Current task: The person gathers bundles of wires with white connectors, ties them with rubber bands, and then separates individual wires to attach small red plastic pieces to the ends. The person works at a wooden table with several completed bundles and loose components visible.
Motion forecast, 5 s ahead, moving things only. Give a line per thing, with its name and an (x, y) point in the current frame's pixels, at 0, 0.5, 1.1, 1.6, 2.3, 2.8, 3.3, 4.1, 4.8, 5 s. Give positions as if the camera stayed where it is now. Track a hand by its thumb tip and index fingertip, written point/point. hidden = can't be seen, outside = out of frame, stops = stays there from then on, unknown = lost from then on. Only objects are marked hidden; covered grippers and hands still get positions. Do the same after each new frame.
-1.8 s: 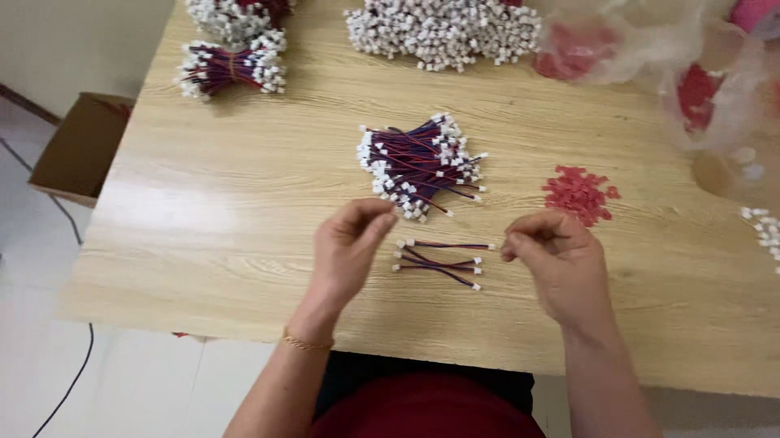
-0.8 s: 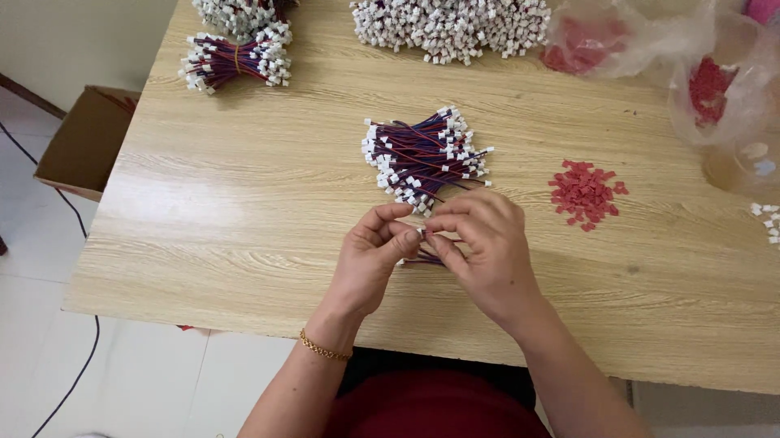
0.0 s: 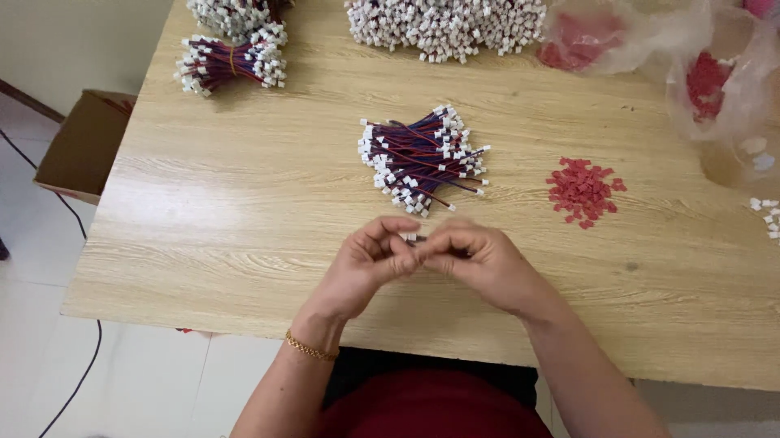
red and blue wire with white connectors: (422, 240) (422, 245) (448, 241) (448, 241) (448, 241) (448, 241) hidden hidden hidden hidden
red and blue wire with white connectors: hidden hidden hidden (401, 151) (462, 186) (473, 208) (432, 235) (447, 258) (447, 244) (447, 244)
small red plastic piece: hidden hidden hidden (574, 224) (508, 227) (435, 230) (428, 237) hidden hidden hidden
left hand: (417, 258)/(414, 225) (411, 244)/(406, 218) (367, 159)/(375, 146) (360, 156)/(365, 147) (412, 212)/(413, 201) (416, 228)/(411, 211) (425, 238)/(417, 210) (428, 279)/(430, 239) (363, 174)/(363, 163) (371, 176)/(366, 161)
right hand: (421, 260)/(415, 254) (418, 258)/(416, 251) (618, 236)/(618, 226) (582, 235)/(585, 226) (527, 230)/(526, 215) (437, 234)/(435, 222) (430, 242)/(429, 231) (423, 277)/(424, 272) (592, 240)/(596, 228) (574, 232)/(579, 221)

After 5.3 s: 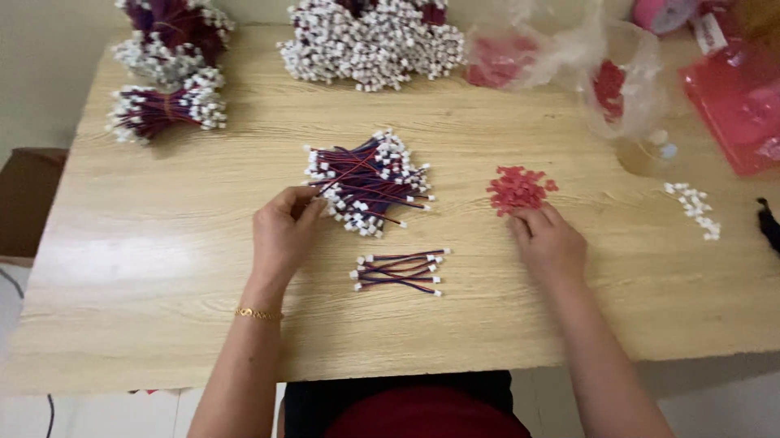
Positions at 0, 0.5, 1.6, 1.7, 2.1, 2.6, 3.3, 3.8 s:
red and blue wire with white connectors: (347, 176) (388, 210) (395, 254) (395, 256) (379, 255) (381, 264) (401, 257) (402, 254)
small red plastic piece: (508, 213) (399, 257) (364, 249) hidden hidden hidden hidden hidden
left hand: (321, 205)/(317, 192) (342, 230)/(345, 220) (363, 251)/(359, 229) (365, 253)/(361, 230) (362, 258)/(357, 235) (365, 265)/(359, 236) (326, 212)/(327, 198) (334, 193)/(335, 186)
right hand: (516, 219)/(518, 217) (405, 255)/(408, 236) (367, 255)/(360, 245) (368, 256)/(362, 244) (368, 261)/(360, 247) (369, 271)/(358, 262) (377, 266)/(367, 258) (540, 229)/(540, 217)

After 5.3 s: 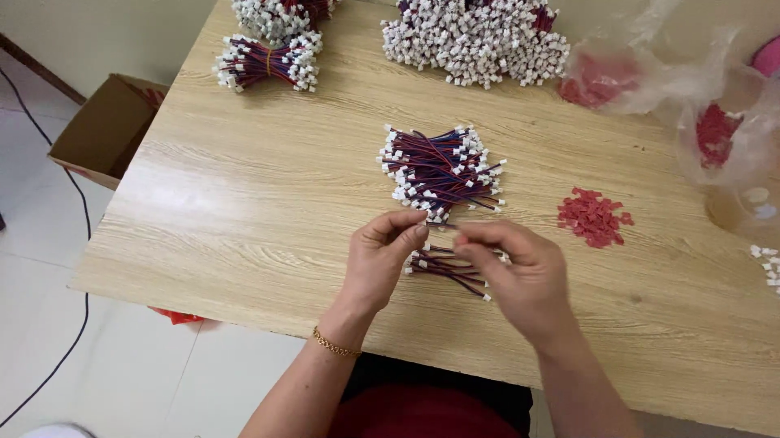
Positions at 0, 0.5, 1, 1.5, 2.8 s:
red and blue wire with white connectors: (456, 226) (435, 232) (456, 244) (438, 239) (454, 248)
small red plastic piece: (458, 241) (431, 230) (434, 234) (431, 230) hidden
left hand: (424, 229)/(422, 216) (422, 234)/(422, 223) (423, 238)/(418, 224) (420, 232)/(416, 220) (392, 178)/(395, 169)
right hand: (462, 246)/(463, 229) (432, 235)/(429, 222) (428, 239)/(431, 228) (434, 234)/(432, 224) (439, 248)/(433, 240)

